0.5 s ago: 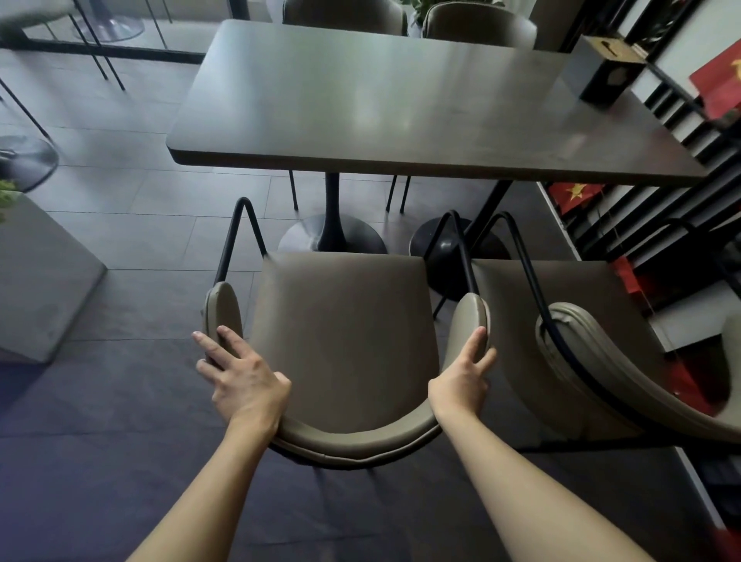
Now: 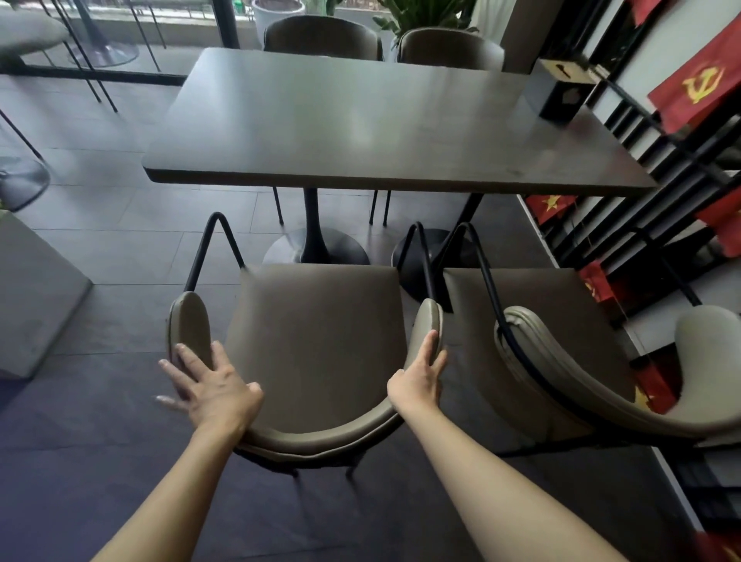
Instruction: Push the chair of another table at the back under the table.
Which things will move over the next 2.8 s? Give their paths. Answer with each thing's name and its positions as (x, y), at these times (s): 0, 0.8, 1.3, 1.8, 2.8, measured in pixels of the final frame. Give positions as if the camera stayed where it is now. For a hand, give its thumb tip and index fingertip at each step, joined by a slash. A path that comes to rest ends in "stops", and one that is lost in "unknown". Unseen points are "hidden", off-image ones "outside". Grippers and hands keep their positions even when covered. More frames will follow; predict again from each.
beige padded chair with black metal arms: (556, 353) (556, 353) (553, 354) (547, 353) (530, 351)
left hand: (251, 386)/(212, 342) (585, 362)/(533, 337) (557, 348)/(515, 322) (544, 353)/(503, 324) (516, 348)/(474, 320)
right hand: (406, 377)/(439, 330) (649, 359)/(666, 331) (737, 369)/outside (721, 366)/outside (692, 363)/(720, 315)

